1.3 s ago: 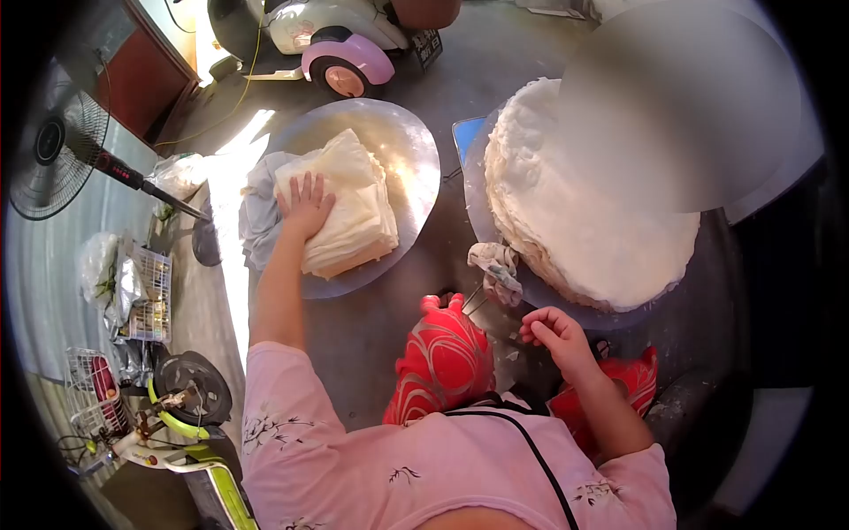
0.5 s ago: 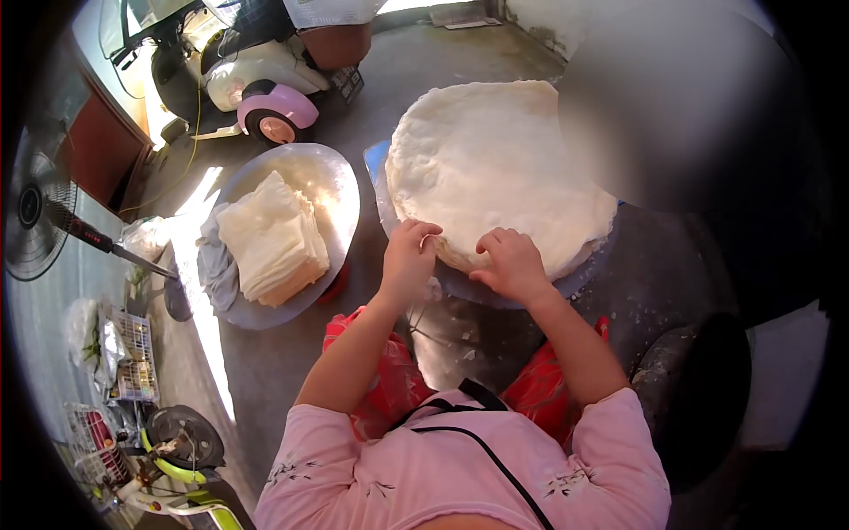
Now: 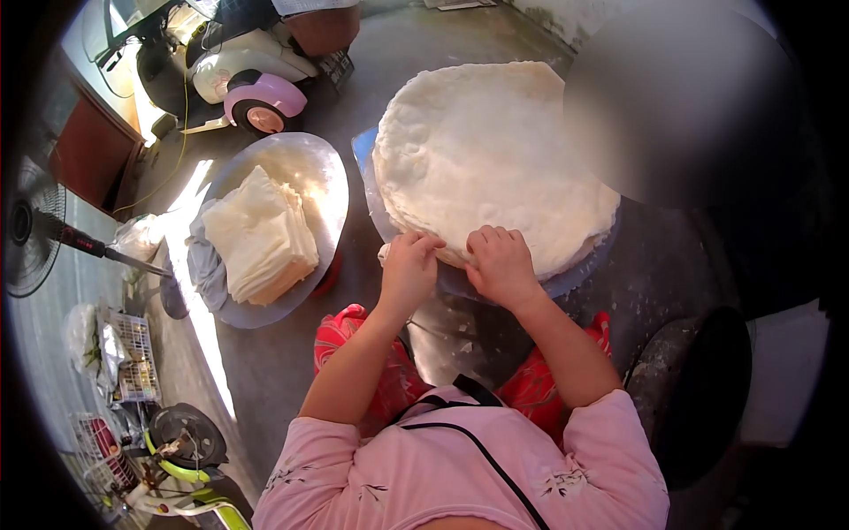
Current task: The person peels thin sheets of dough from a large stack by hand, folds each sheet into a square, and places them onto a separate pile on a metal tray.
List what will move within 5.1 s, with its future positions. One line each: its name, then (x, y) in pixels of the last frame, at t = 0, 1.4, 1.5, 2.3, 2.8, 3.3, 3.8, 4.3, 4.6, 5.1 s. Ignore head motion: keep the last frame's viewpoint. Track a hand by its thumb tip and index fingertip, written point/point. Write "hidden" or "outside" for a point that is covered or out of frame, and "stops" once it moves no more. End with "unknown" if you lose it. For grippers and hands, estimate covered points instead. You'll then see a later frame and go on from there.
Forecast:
thin pale dough sheet: (491, 162) (491, 153) (498, 151) (538, 133) (660, 115) (562, 94) (525, 242) (464, 267) (458, 240) (450, 224)
left hand: (432, 250)/(441, 243) (461, 258)/(449, 228) (461, 259)/(449, 229) (466, 259)/(450, 231) (560, 289)/(531, 207) (449, 48)/(448, 45) (416, 334)/(436, 322) (423, 367)/(437, 355) (422, 370)/(438, 358) (349, 338)/(361, 327)
right hand: (469, 262)/(477, 250) (467, 185)/(470, 186) (513, 151)/(516, 152) (555, 83)/(558, 95) unknown

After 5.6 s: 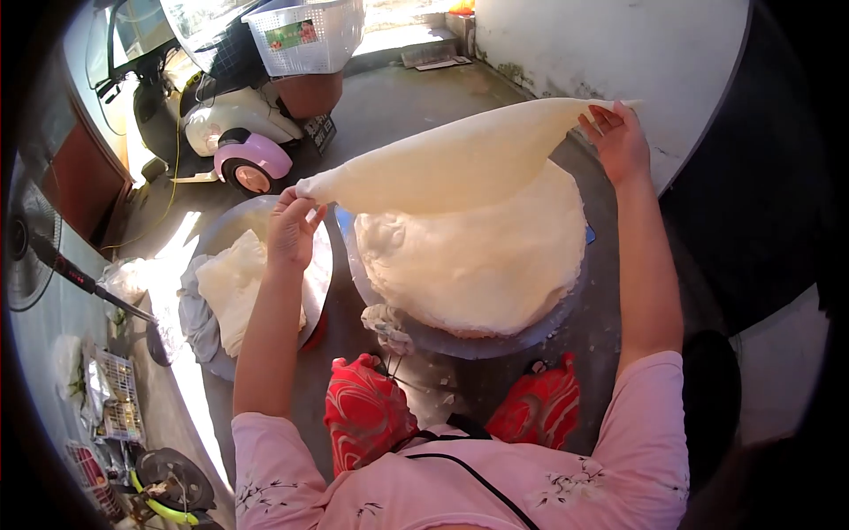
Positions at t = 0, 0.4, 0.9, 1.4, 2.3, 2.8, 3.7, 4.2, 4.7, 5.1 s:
thin pale dough sheet: (451, 162) (478, 236) (476, 241) (487, 248) (508, 218) (480, 242) (479, 251) (495, 249) (483, 257) (445, 256)
left hand: (309, 200)/(303, 190) (356, 282)/(359, 277) (380, 259)/(364, 250) (348, 278)/(348, 277) (320, 214)/(323, 213) (349, 280)/(344, 277) (483, 288)/(474, 253) (514, 309)/(510, 280) (526, 311)/(520, 281) (529, 315)/(522, 290)
right hand: (615, 106)/(607, 105) (597, 273)/(595, 262) (597, 273)/(586, 275) (607, 276)/(599, 274) (645, 191)/(632, 191) (593, 266)/(584, 267) (595, 267)/(587, 267) (591, 259)/(583, 260) (584, 262)/(585, 260) (498, 249)/(501, 243)

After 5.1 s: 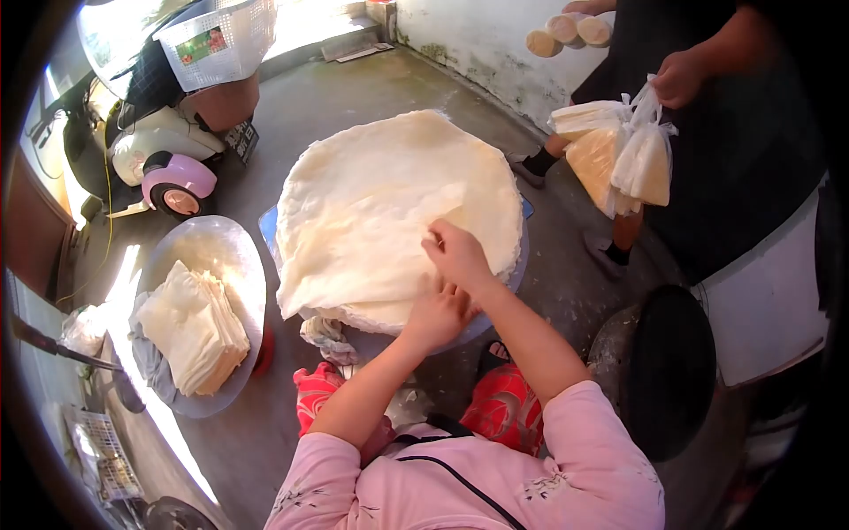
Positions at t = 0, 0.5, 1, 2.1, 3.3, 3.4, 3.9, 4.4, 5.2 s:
thin pale dough sheet: (371, 258) (361, 255) (363, 255) (376, 256) (414, 249) (413, 244) (417, 244) (418, 245) (410, 246)
left hand: (473, 307)/(461, 281) (448, 295)/(431, 262) (427, 315)/(415, 295) (283, 292)/(288, 301) (397, 228)/(391, 222) (429, 249)/(420, 236) (409, 269)/(383, 223) (392, 292)/(400, 263) (382, 255)/(357, 227)
right hand: (427, 242)/(429, 235) (418, 238)/(416, 223) (409, 267)/(416, 224) (424, 278)/(429, 267) (449, 219)/(433, 228) (450, 219)/(438, 227) (443, 226)/(443, 209) (462, 248)/(463, 240) (449, 252)/(461, 225)

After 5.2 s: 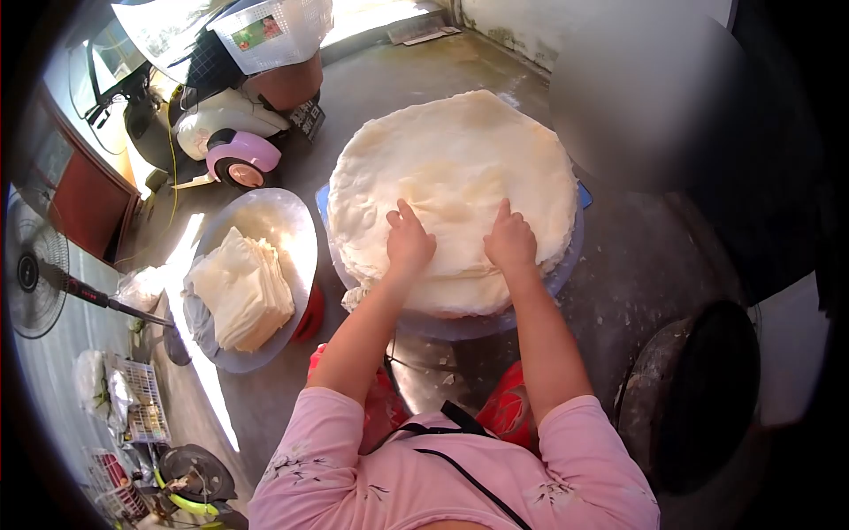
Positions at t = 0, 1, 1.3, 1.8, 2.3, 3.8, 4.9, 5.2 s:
thin pale dough sheet: (455, 225) (196, 278) (220, 289) (232, 285) (225, 286) stops
left hand: (426, 233)/(402, 203) (191, 303)/(189, 283) (215, 321)/(206, 313) (240, 279)/(227, 263) (229, 283)/(219, 262) (368, 291)/(389, 281) (375, 299)/(390, 275) (374, 298)/(387, 268)
right hand: (494, 235)/(509, 208) (229, 276)/(220, 249) (254, 291)/(253, 267) (252, 335)/(237, 318) (331, 270)/(329, 265) (408, 291)/(412, 286) (433, 246)/(435, 244) (407, 266)/(416, 256)

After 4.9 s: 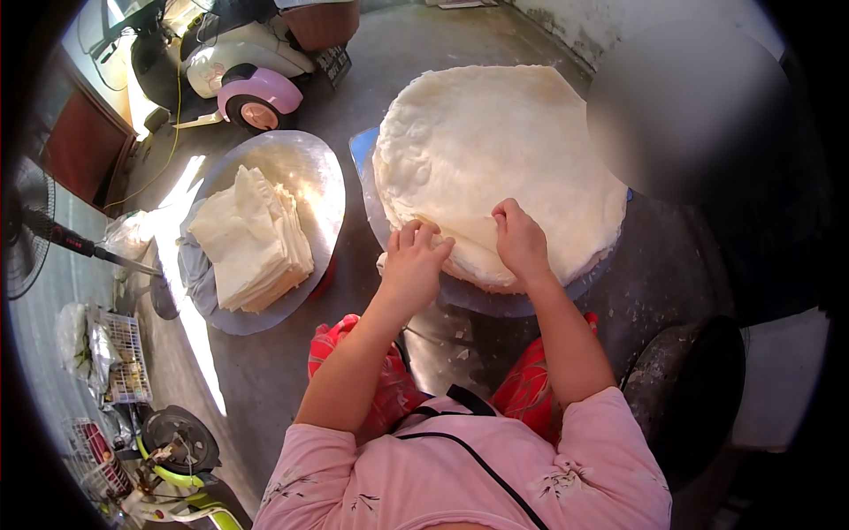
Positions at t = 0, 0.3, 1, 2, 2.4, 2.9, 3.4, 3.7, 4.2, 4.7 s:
thin pale dough sheet: (497, 172) (498, 171) (500, 165) (533, 163) (542, 155) (675, 165) (685, 191) (614, 41) (522, 218) (498, 174)
left hand: (430, 266)/(451, 241) (428, 264)/(447, 233) (429, 250)/(438, 216) (420, 235)/(419, 210) (423, 232)/(417, 215) (567, 313)/(560, 276) (555, 160)/(551, 139) outside (407, 310)/(435, 299) (402, 149)/(405, 154)
right hand: (499, 216)/(501, 214) (471, 233)/(480, 223) (501, 212)/(500, 203) (476, 133)/(496, 101) (530, 94)/(531, 113) (788, 95)/(765, 82) unknown

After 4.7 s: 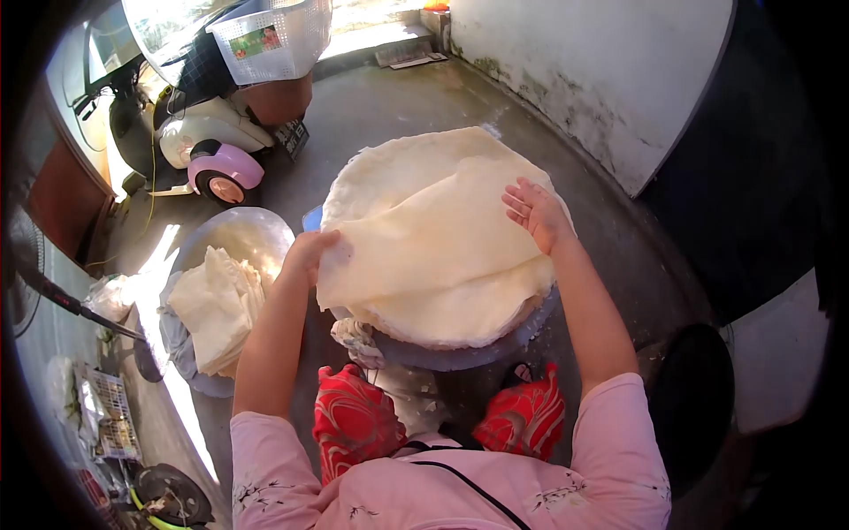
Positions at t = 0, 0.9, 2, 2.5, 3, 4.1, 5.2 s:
thin pale dough sheet: (435, 238) (436, 240) (404, 247) (406, 251) (434, 242) (435, 239) (209, 310)
left hand: (338, 230)/(343, 234) (387, 312)/(377, 279) (381, 299)/(365, 270) (330, 297)/(332, 296) (464, 255)/(453, 247) (421, 262)/(402, 243) (199, 341)/(200, 327)
right hand: (527, 182)/(513, 186) (558, 238)/(568, 247) (445, 245)/(448, 219) (407, 295)/(402, 269) (478, 231)/(473, 230) (482, 256)/(492, 236) (243, 328)/(242, 298)

